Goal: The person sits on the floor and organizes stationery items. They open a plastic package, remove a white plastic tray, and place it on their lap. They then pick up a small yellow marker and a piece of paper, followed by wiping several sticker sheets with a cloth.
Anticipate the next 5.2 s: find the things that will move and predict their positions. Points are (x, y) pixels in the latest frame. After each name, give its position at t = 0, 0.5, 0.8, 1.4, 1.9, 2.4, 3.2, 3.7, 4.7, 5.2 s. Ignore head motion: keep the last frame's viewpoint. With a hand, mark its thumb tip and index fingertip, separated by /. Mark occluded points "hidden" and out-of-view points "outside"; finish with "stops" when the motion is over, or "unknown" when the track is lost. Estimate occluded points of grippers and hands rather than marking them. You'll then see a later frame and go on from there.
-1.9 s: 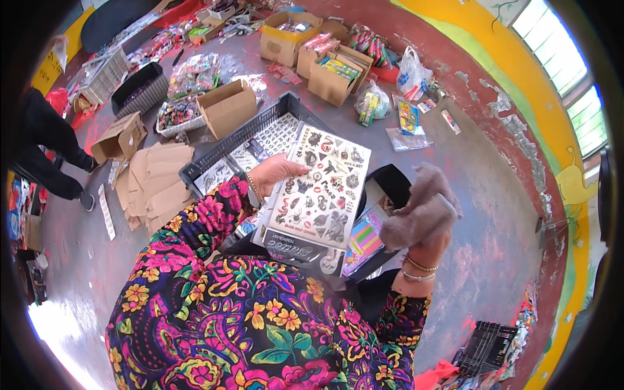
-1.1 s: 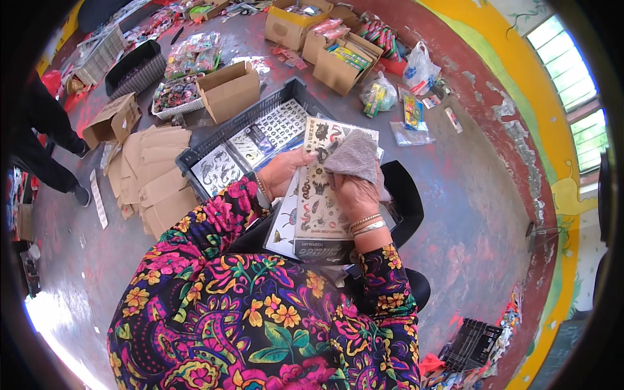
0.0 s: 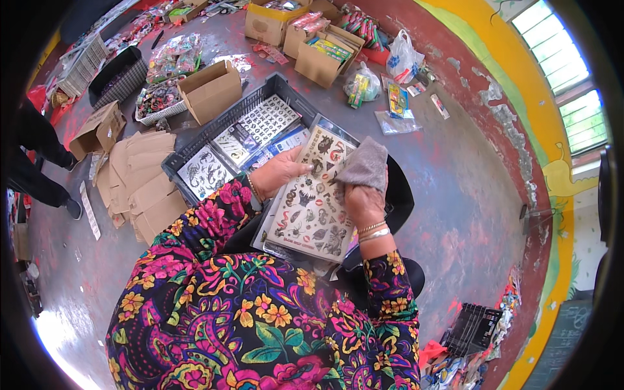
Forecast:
gray-mauve cloth: (366, 166) (331, 171) (323, 173) (324, 182) (324, 174) (305, 190) (398, 219) (396, 235) (413, 241) (363, 244)
tattoo sticker pack with small black and red designs: (317, 200) (329, 196) (320, 198) (329, 198) (327, 199) (332, 201) (325, 189) (378, 199) (419, 214) (364, 217)
butterfly tattoo sticker pack: (307, 197) (305, 191) (300, 193) (305, 192) (305, 195) (306, 194) (304, 187) (299, 172) (318, 153) (317, 160)
left hand: (311, 169)/(322, 149) (307, 152)/(319, 142) (303, 147)/(314, 139) (309, 151)/(320, 139) (304, 152)/(315, 142) (310, 153)/(321, 144) (295, 149)/(304, 138) (290, 128)/(305, 125) (285, 107)/(304, 102) (282, 118)/(302, 116)
right hand: (343, 177)/(351, 157) (311, 185)/(313, 156) (306, 187)/(304, 162) (308, 200)/(303, 172) (310, 192)/(306, 169) (296, 214)/(276, 198) (394, 201)/(402, 185) (399, 203)/(395, 195) (429, 218)/(428, 212) (368, 226)/(366, 221)

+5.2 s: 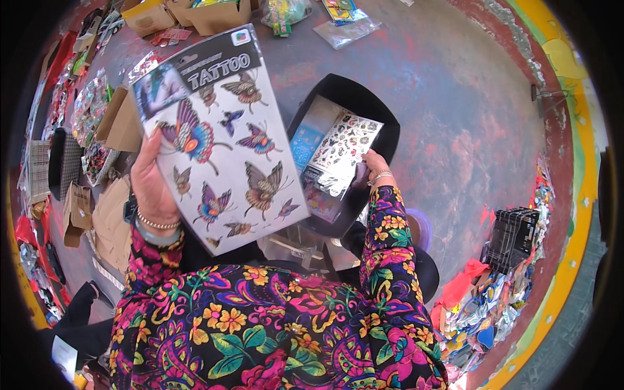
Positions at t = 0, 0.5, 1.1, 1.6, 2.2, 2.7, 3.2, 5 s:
gray-mauve cloth: (361, 175) (353, 194) (344, 216) hidden hidden (361, 124) (235, 140) (369, 88)
tattoo sticker pack with small black and red designs: (341, 153) (347, 155) (343, 153) (348, 156) (353, 149) (318, 158) stops
butterfly tattoo sticker pack: (219, 141) (221, 146) (227, 144) (228, 141) (224, 145) (232, 155) (248, 156) (244, 150)
left hand: (156, 132)/(180, 110) (143, 145)/(168, 122) (155, 135)/(180, 111) (151, 136)/(178, 112) (148, 147)/(168, 121) (181, 123)/(210, 108) (198, 123)/(220, 113) (189, 119)/(225, 109)
right hand: (360, 154)/(356, 149) (366, 166)/(367, 169) (339, 199)/(342, 194) (314, 176)/(313, 171) (330, 160)/(325, 149) (371, 109)/(365, 110) (219, 189)/(204, 152) (377, 50)/(382, 71)

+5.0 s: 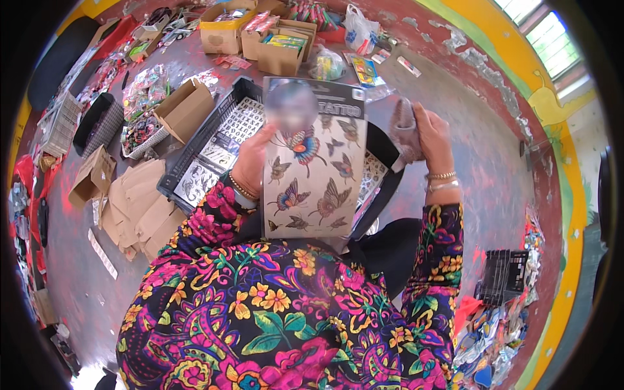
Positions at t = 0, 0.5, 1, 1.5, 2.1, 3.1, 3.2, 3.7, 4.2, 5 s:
gray-mauve cloth: (405, 132) (316, 108) (286, 186) (376, 174) (369, 182) (276, 159) (284, 156) (352, 146) (370, 199) (360, 179)
butterfly tattoo sticker pack: (312, 159) (317, 160) (287, 127) (310, 148) (351, 130) (304, 157) (305, 156) (299, 168) (328, 136) (313, 156)
left hand: (274, 121)/(305, 123) (280, 118)/(308, 114) (246, 102)/(277, 94) (262, 104)/(300, 100) (291, 154)/(321, 134) (260, 139)/(289, 137) (257, 139)/(287, 136) (252, 142)/(285, 136) (260, 118)/(288, 114) (280, 105)/(310, 109)
right hand: (414, 106)/(413, 121) (324, 118)/(325, 92) (303, 198)/(293, 180) (380, 145)/(364, 137) (385, 139)/(376, 131) (279, 184)/(280, 147) (264, 193)/(261, 157) (364, 148)/(362, 130) (413, 170)/(388, 154) (358, 198)/(339, 185)

